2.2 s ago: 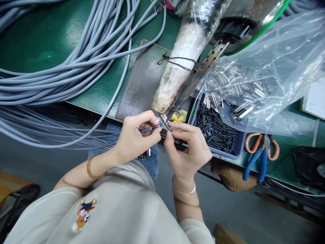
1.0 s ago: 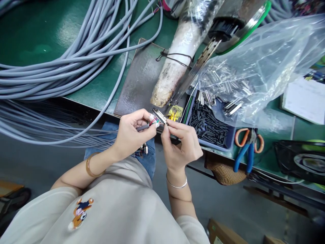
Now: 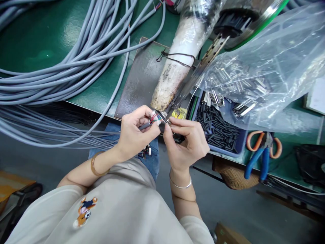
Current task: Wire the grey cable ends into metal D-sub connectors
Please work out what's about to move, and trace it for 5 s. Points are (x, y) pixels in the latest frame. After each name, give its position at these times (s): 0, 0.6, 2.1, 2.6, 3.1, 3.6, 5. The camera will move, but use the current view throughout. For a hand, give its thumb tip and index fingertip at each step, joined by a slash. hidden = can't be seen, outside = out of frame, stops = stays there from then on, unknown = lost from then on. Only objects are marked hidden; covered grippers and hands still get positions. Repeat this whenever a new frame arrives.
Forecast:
grey cable with metal D-sub connector: (159, 118) (161, 121) (157, 135) (160, 130) (161, 121) (162, 119) (122, 134)
thin solder wire: (191, 100) (192, 100) (198, 136) (191, 115) (192, 110) (191, 102) (204, 118)
left hand: (162, 123)/(154, 124) (161, 129)/(155, 128) (159, 142)/(147, 138) (163, 138)/(152, 134) (160, 126)/(155, 128) (160, 125)/(156, 127) (119, 144)/(111, 139)
right hand: (166, 125)/(168, 131) (165, 130)/(168, 135) (210, 156)/(223, 149) (165, 138)/(167, 142) (166, 131)/(167, 135) (165, 129)/(167, 133) (172, 125)/(179, 137)

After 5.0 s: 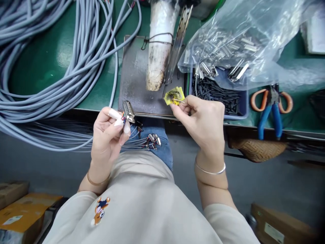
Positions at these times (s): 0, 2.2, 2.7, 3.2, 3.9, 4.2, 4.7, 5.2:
grey cable with metal D-sub connector: (127, 113) (116, 112) (117, 109) (139, 119) (160, 112) (161, 111) (159, 102) (159, 100)
thin solder wire: (196, 85) (189, 100) (189, 100) (188, 94) (187, 87) (187, 84) hidden hidden
left hand: (127, 120)/(119, 120) (113, 118)/(109, 120) (116, 118)/(110, 119) (138, 122)/(132, 124) (164, 119)/(155, 117) (163, 116)/(159, 118) (155, 110)/(159, 110) (156, 107)/(159, 107)

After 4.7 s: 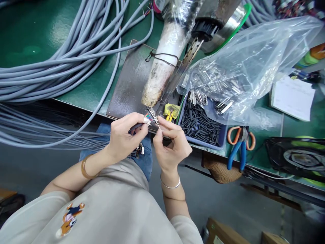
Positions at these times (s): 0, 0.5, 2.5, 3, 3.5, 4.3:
grey cable with metal D-sub connector: (151, 117) (151, 115) (152, 118) (146, 133) (153, 138) (155, 144)
thin solder wire: hidden hidden (182, 97) (216, 112) (203, 114) (180, 117)
left hand: (145, 124)/(149, 125) (147, 121)/(149, 122) (146, 124)/(148, 126) (143, 139)/(140, 136) (152, 143)/(145, 138) (152, 147)/(149, 145)
right hand: (157, 130)/(157, 133) (157, 129)/(159, 131) (157, 130)/(157, 131) (208, 127)/(205, 129) (219, 125)/(216, 127) (158, 139)/(159, 146)

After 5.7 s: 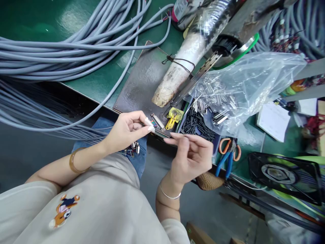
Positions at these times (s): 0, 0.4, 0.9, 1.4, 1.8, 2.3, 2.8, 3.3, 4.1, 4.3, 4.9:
grey cable with metal D-sub connector: (156, 122) (157, 117) (162, 115) (159, 115) (161, 114) (160, 116) (159, 117) (142, 160) stops
grey cable with stripped coloured wires: hidden hidden hidden hidden hidden hidden hidden hidden (155, 144) (159, 138) (156, 133)
thin solder wire: (185, 115) (190, 108) (191, 104) (189, 104) (190, 101) (190, 103) (190, 104) (200, 134) (195, 130) (187, 120) hidden
left hand: (156, 131)/(149, 129) (154, 123)/(151, 124) (156, 118)/(154, 120) (157, 118)/(153, 121) (157, 116)/(154, 120) (155, 119)/(154, 123) (154, 122)/(153, 126) (137, 162)/(138, 164) (153, 151)/(148, 146) (158, 144)/(152, 141) (151, 136)/(150, 143)
right hand: (180, 137)/(184, 134) (163, 130)/(165, 133) (166, 124)/(168, 129) (163, 125)/(165, 127) (163, 121)/(165, 124) (162, 125)/(163, 129) (163, 126)/(163, 130) (209, 163)/(205, 160) (187, 151)/(181, 146) (167, 138)/(164, 136) (163, 134)/(161, 136)

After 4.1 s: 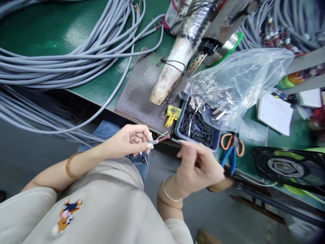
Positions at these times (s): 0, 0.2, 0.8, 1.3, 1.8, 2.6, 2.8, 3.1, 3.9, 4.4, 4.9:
grey cable with stripped coloured wires: (155, 141) (159, 134) (156, 131) (156, 132) (151, 127) (152, 130) (151, 128) (153, 129) (149, 134) (149, 140) (146, 137)
thin solder wire: (191, 123) (184, 116) hidden hidden (183, 110) (183, 110) (182, 111) (181, 113) (190, 124) hidden hidden
left hand: (153, 147)/(148, 143) (158, 140)/(152, 138) (151, 133)/(151, 140) (151, 135)/(151, 138) (152, 132)/(148, 130) (153, 137)/(148, 133) (154, 134)/(152, 127) (157, 132)/(150, 131) (154, 141)/(147, 140) (156, 147)/(147, 146) (153, 145)/(143, 142)
right hand: (184, 144)/(179, 140) (166, 134)/(164, 133) (162, 131)/(161, 133) (161, 131)/(160, 132) (158, 133)/(156, 132) (161, 131)/(162, 136) (159, 133)/(159, 136) (165, 135)/(163, 138) (183, 148)/(187, 142) (198, 109)/(198, 113) (205, 111)/(202, 114)

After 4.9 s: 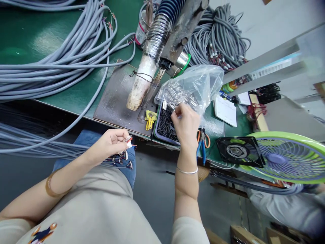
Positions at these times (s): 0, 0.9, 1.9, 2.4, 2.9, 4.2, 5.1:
grey cable with stripped coloured wires: (127, 141) (125, 135) (128, 125) (128, 120) (129, 118) (130, 120) (131, 120)
metal D-sub connector: hidden (183, 122) (141, 125) (141, 122) stops
left hand: (133, 147)/(125, 146) (132, 141)/(125, 139) (136, 130)/(129, 128) (136, 124)/(130, 124) stops
right hand: (176, 113)/(173, 115) (179, 117)/(176, 120) (146, 134)/(145, 134) (141, 131)/(142, 134) (141, 128)/(141, 130) (140, 128)/(139, 129) (138, 126)/(140, 128)

